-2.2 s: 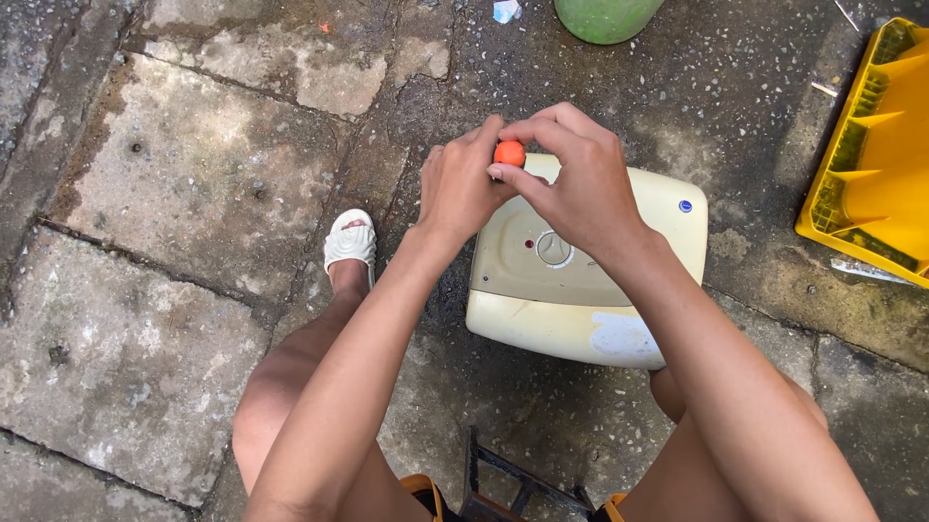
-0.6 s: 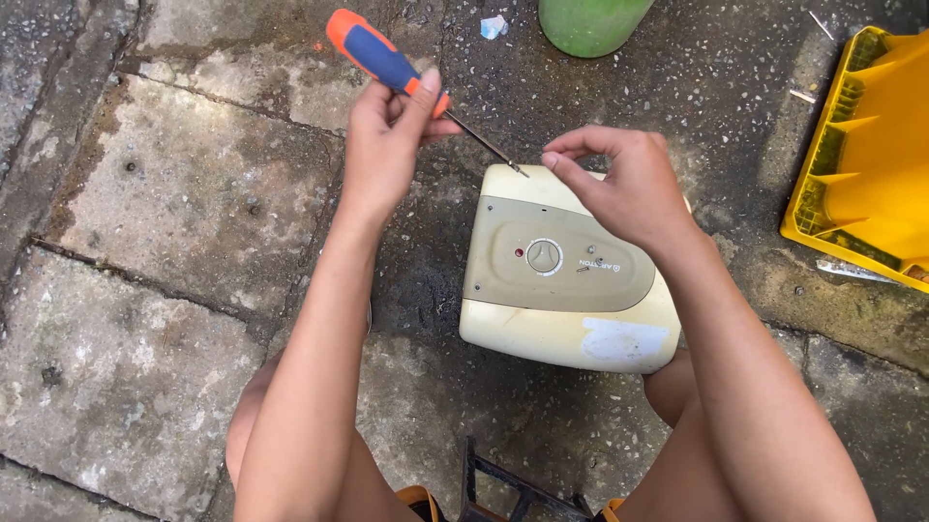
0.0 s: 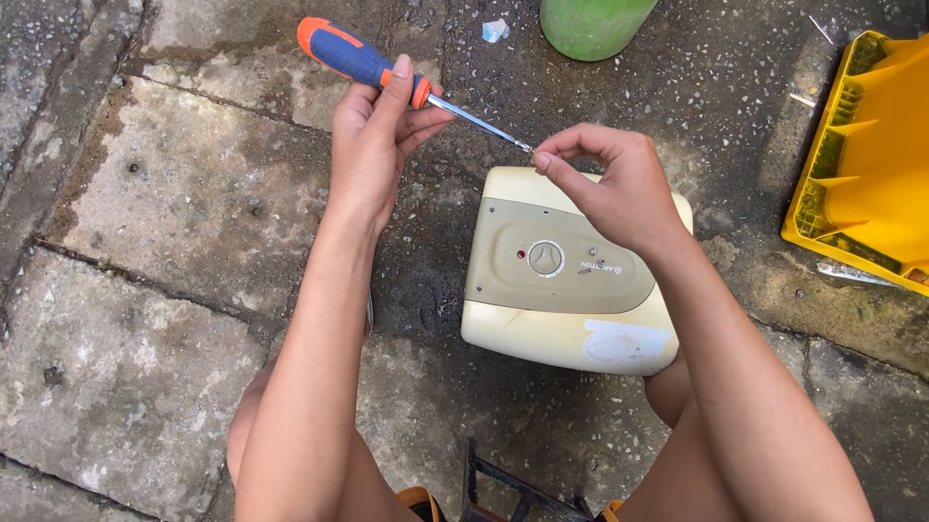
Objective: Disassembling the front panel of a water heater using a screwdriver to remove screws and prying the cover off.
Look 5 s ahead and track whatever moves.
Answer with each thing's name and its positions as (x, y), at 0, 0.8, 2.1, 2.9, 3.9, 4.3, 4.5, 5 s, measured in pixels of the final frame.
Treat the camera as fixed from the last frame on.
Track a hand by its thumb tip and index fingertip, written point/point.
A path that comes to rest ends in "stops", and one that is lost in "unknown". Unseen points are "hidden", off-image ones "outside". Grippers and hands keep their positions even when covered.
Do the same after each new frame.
orange and blue screwdriver: (411, 88) (407, 87) (571, 364) (542, 338) (451, 295) (413, 154) (437, 167) (451, 203)
small metal screw: (533, 152) (533, 153) (658, 192) (665, 165) (629, 165) (618, 268) (611, 271) hidden
left hand: (405, 66)/(413, 82) (399, 62)/(412, 83) (569, 360)/(604, 373) (544, 382)/(562, 371) (513, 281)/(508, 252) (450, 187)/(433, 159) (463, 196)/(454, 178) (457, 229)/(456, 221)
right hand: (538, 157)/(538, 161) (541, 155)/(536, 160) (664, 194)/(648, 188) (667, 172)/(656, 167) (631, 169)/(619, 165) (627, 268)/(622, 270) (625, 273)/(620, 272) (636, 273)/(628, 260)

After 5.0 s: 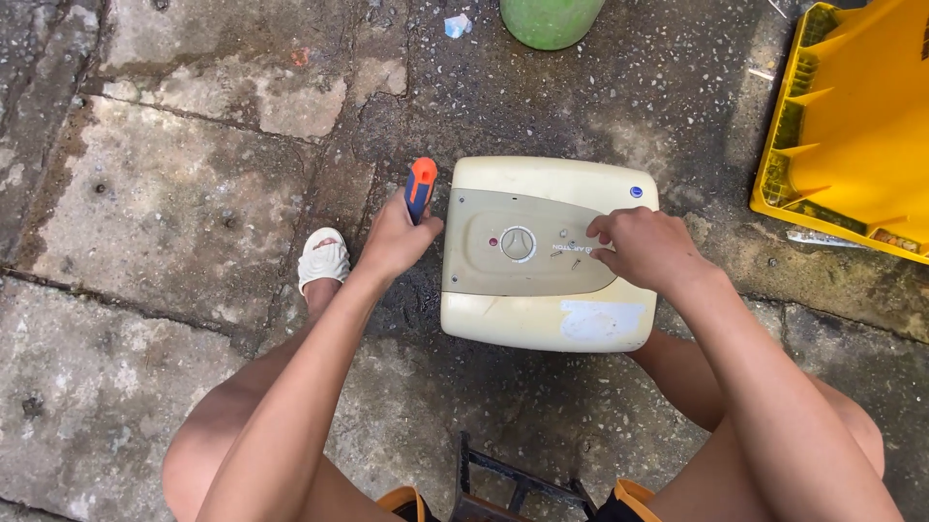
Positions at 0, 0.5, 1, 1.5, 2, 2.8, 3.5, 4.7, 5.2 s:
orange and blue screwdriver: (420, 196) (454, 228) (477, 218) (470, 221) (458, 219) (451, 208) (483, 220) (433, 198) (429, 185)
small metal screw: hidden hidden hidden hidden hidden hidden (589, 219) hidden (527, 221)
left hand: (427, 221)/(425, 213) (452, 239)/(453, 229) (492, 224)/(481, 220) (495, 220)/(482, 225) (485, 215)/(472, 222) (482, 205)/(477, 214) (499, 200)/(501, 204) (445, 179)/(446, 179) (437, 181)/(435, 176)
right hand: (606, 252)/(598, 240) (570, 269)/(560, 230) (559, 254)/(559, 247) (573, 255)/(565, 248) (565, 256)/(564, 251) (568, 254)/(562, 254) (587, 225)/(590, 209) (548, 249)/(541, 245) (534, 234)/(526, 212)

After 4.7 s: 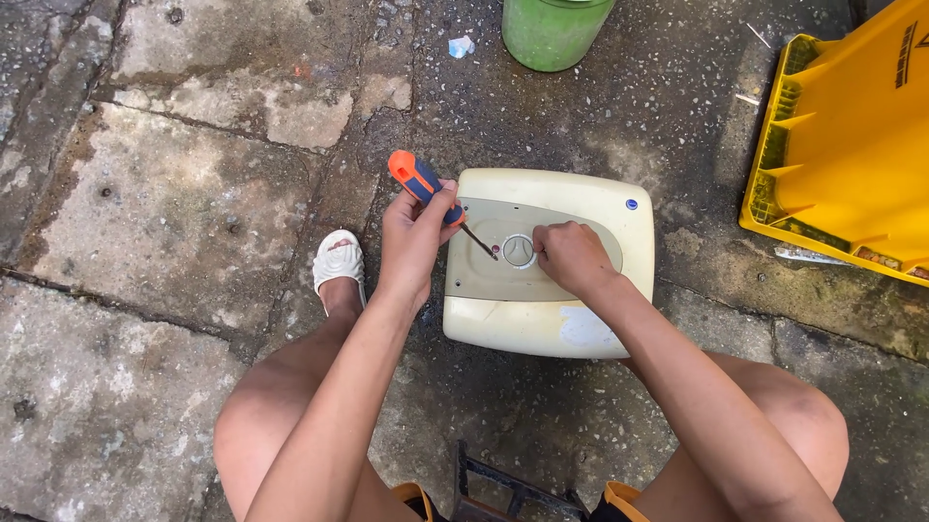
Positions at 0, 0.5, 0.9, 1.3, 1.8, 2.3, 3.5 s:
orange and blue screwdriver: (441, 203) (438, 191) (525, 165) (518, 137) (386, 144) (351, 151) (361, 141)
gray-beige water heater cover panel: (528, 252) (528, 252) (528, 252) (528, 252) (528, 252) (522, 248) (692, 218)
small metal screw: hidden (530, 226) (508, 220) (483, 214) (362, 221) (321, 217) (342, 214)
left hand: (454, 185)/(454, 186) (446, 187)/(443, 183) (488, 169)/(523, 178) (481, 146)/(511, 153) (338, 149)/(368, 137) (300, 153)/(332, 146) (310, 148)/(336, 144)
right hand: (548, 257)/(540, 254) (536, 239)/(528, 218) (498, 235)/(479, 217) (511, 215)/(495, 210) (502, 283)/(492, 258) (439, 303)/(446, 257) (773, 190)/(770, 170)

